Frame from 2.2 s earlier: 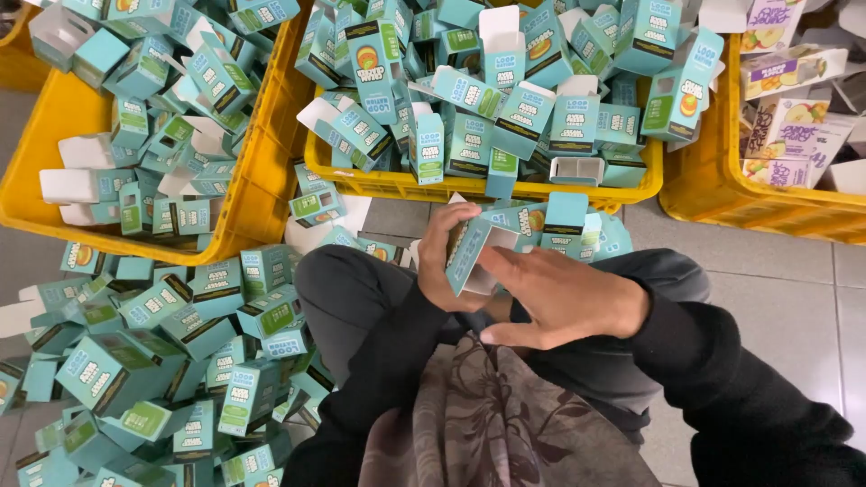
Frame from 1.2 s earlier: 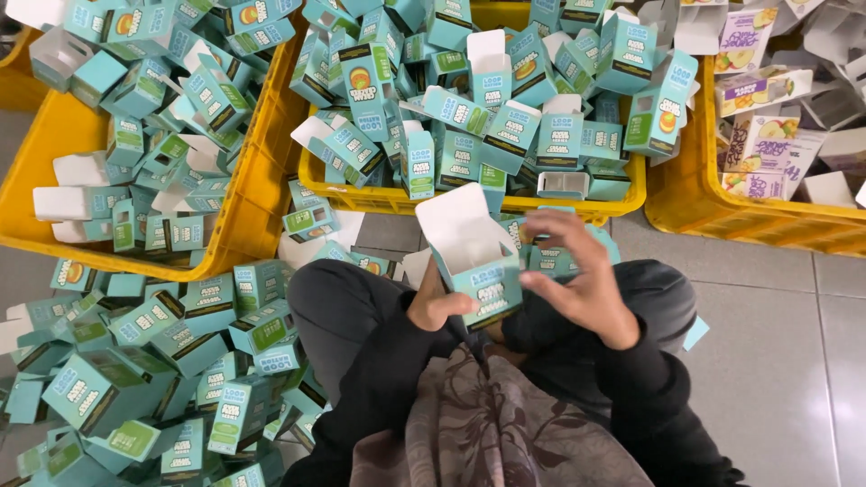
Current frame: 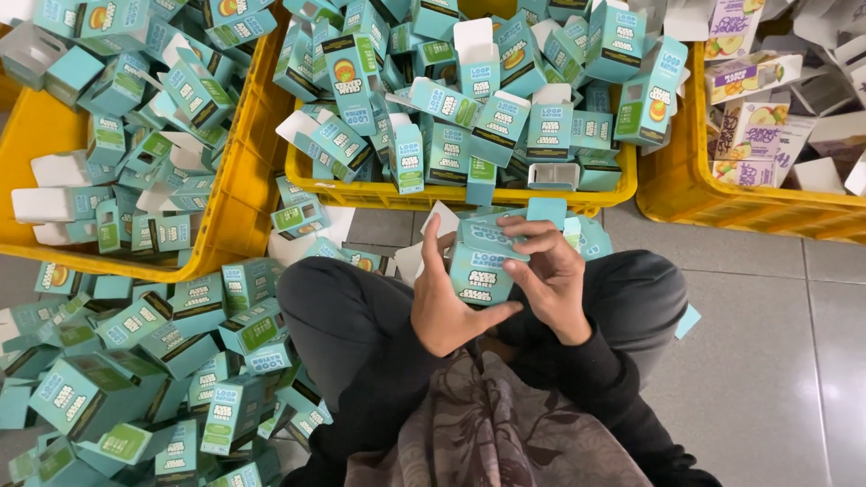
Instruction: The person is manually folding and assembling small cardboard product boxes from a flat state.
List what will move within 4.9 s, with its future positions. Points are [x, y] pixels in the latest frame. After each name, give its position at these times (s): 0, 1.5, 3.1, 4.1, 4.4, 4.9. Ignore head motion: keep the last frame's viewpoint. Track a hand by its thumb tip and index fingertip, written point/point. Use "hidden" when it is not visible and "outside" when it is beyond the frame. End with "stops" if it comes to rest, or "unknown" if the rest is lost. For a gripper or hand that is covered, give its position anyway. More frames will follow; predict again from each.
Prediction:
teal product box: [484, 261] [495, 264] [133, 405] outside stops
teal product box: [549, 124] [549, 124] [550, 124] [423, 202] [299, 218] [297, 222]
left hand: [521, 305]/[431, 213] [522, 295]/[476, 234] [26, 415]/[28, 410] [419, 255]/[343, 204] [344, 227]/[299, 216] [337, 225]/[289, 222]
right hand: [504, 259]/[513, 254] [494, 274]/[489, 250] [548, 137]/[561, 131] [445, 225]/[440, 173] [430, 224]/[423, 206] [428, 249]/[432, 242]

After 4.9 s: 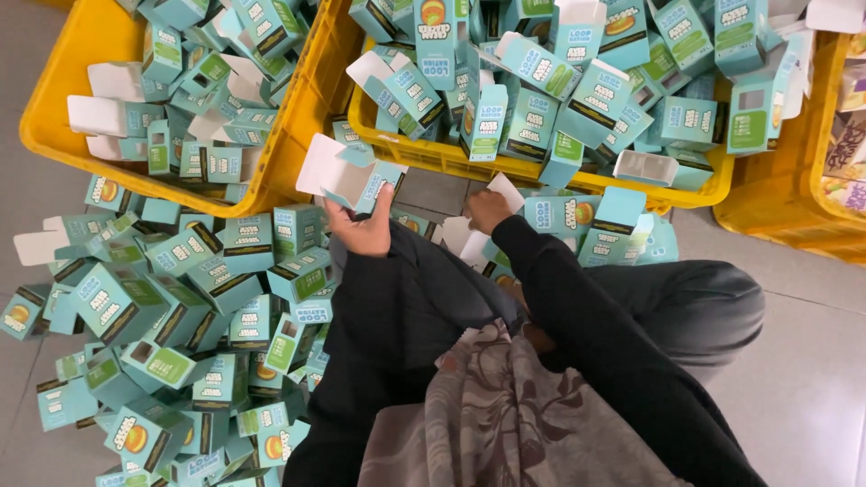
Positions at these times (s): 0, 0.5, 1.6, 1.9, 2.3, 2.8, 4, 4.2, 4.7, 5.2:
teal product box: [357, 179] [354, 179] [365, 176] [360, 177] [356, 177] [356, 178] [358, 183] [361, 181] [518, 202] [533, 208]
white cardboard insert: hidden hidden hidden hidden hidden [453, 227] [737, 294] [734, 293] [655, 253] [565, 231]
open-ended teal product box: [645, 168] [645, 168] [659, 162] stops
left hand: [392, 187]/[344, 176] [391, 187]/[344, 175] [393, 185]/[353, 175] [392, 185]/[350, 173] [391, 187]/[345, 174] [390, 186]/[347, 176] [382, 195]/[347, 181] [388, 196]/[348, 178] [524, 213]/[498, 180] [535, 218]/[515, 189]
right hand: [470, 222]/[475, 216] [472, 224]/[462, 219] [657, 190]/[654, 174] [472, 243]/[456, 217] [473, 258]/[462, 217] [469, 244]/[462, 221] [756, 316]/[758, 291] [730, 326]/[742, 294] [678, 273]/[700, 242] [576, 240]/[570, 224]

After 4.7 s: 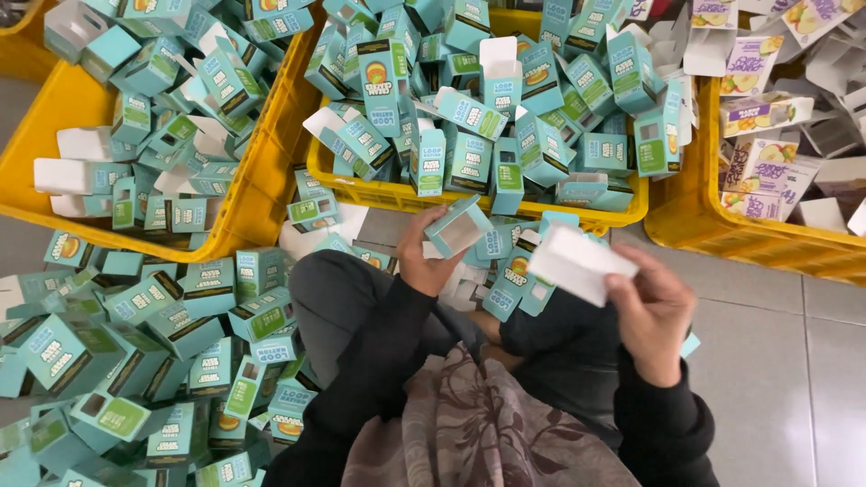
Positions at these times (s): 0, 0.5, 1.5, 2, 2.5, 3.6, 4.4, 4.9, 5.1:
teal product box: [457, 229] [469, 233] [470, 230] [464, 230] [477, 229] [488, 259] stops
white cardboard insert: [580, 265] [494, 248] hidden hidden hidden hidden hidden hidden hidden
left hand: [469, 240]/[441, 211] [478, 243]/[456, 218] [470, 232]/[461, 218] [470, 231]/[453, 214] [483, 240]/[458, 216] [497, 284]/[456, 219] [507, 291]/[439, 209] [503, 296]/[435, 216] [501, 294]/[433, 215]
right hand: [602, 281]/[615, 252] [505, 256]/[497, 242] [482, 232]/[471, 243] [470, 237]/[465, 244] [492, 229]/[472, 239] [509, 266]/[504, 241] [504, 248]/[503, 233] [505, 236]/[498, 222] [508, 237]/[495, 222]

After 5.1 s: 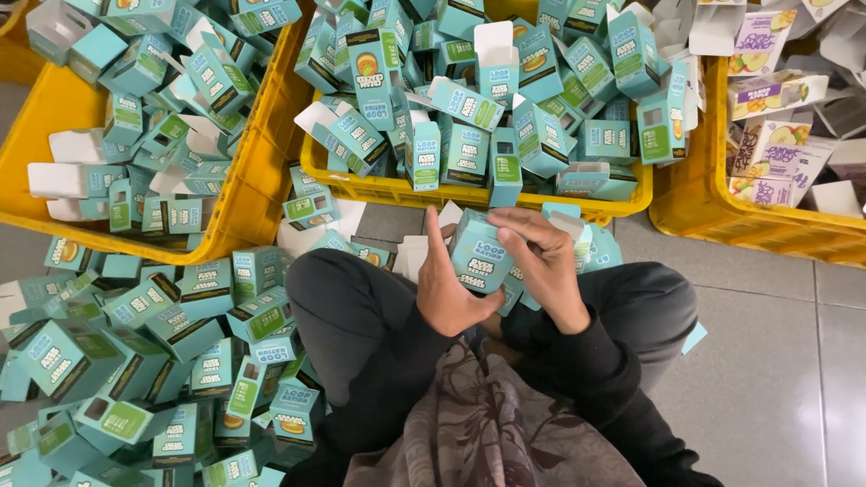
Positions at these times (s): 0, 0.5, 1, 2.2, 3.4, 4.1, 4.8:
teal product box: [482, 252] [475, 251] [485, 259] [155, 339] [210, 353] stops
teal product box: [663, 119] [663, 119] [663, 119] [663, 119] [679, 137] [507, 184] [309, 203]
left hand: [500, 287]/[428, 208] [500, 282]/[416, 207] [502, 296]/[430, 209] [168, 347]/[96, 345] [333, 276]/[307, 259] [474, 267]/[427, 196] [360, 213]/[312, 201]
right hand: [505, 229]/[492, 214] [477, 249]/[480, 212] [479, 253]/[470, 227] [526, 285]/[522, 266] [672, 164]/[690, 144] [540, 230]/[538, 190] [467, 233]/[482, 234]

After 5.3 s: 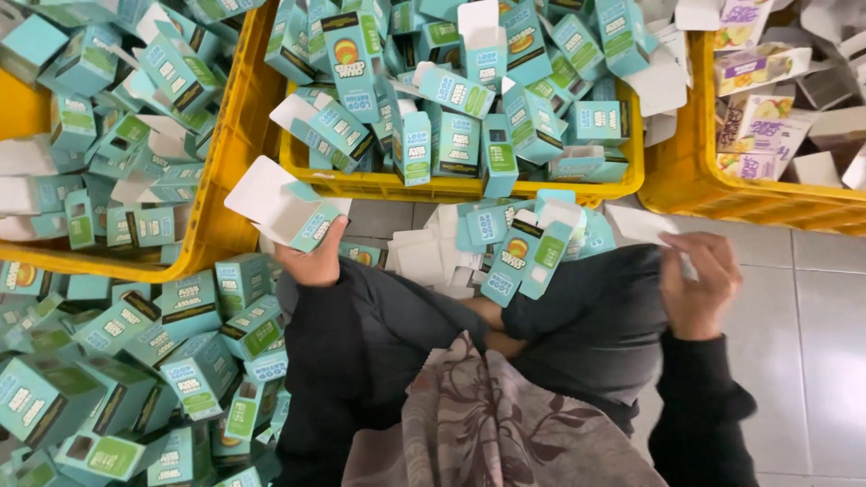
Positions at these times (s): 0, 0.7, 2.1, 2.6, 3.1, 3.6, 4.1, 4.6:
teal product box: [291, 212] [367, 230] [433, 223] [433, 232] [430, 231] [428, 225] [462, 256] [482, 286]
white cardboard insert: [641, 226] [656, 270] [462, 230] [443, 243] hidden hidden hidden hidden
left hand: [342, 220]/[303, 207] [400, 235]/[358, 214] [456, 246]/[415, 214] [443, 232]/[421, 222] [429, 225]/[414, 221] [436, 239]/[408, 215] [450, 269]/[422, 227] [456, 269]/[463, 253]
right hand: [662, 251]/[657, 238] [663, 290]/[675, 245] [477, 244]/[464, 214] [454, 250]/[438, 226] [435, 234]/[427, 233] [434, 240]/[421, 225] [480, 270]/[482, 227] [494, 273]/[501, 266]

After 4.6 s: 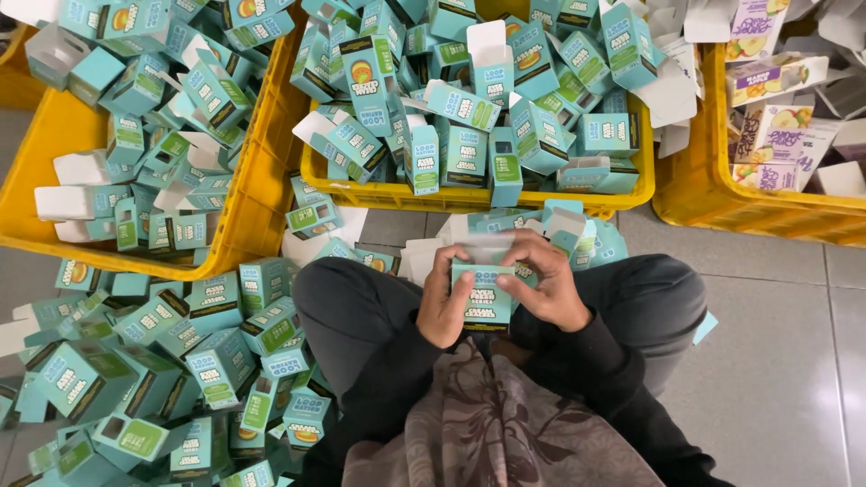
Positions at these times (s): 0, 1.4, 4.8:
left hand: [459, 269]/[468, 255] [500, 298]/[419, 225] unknown
right hand: [498, 275]/[506, 268] [485, 265]/[478, 233] [586, 64]/[613, 86]

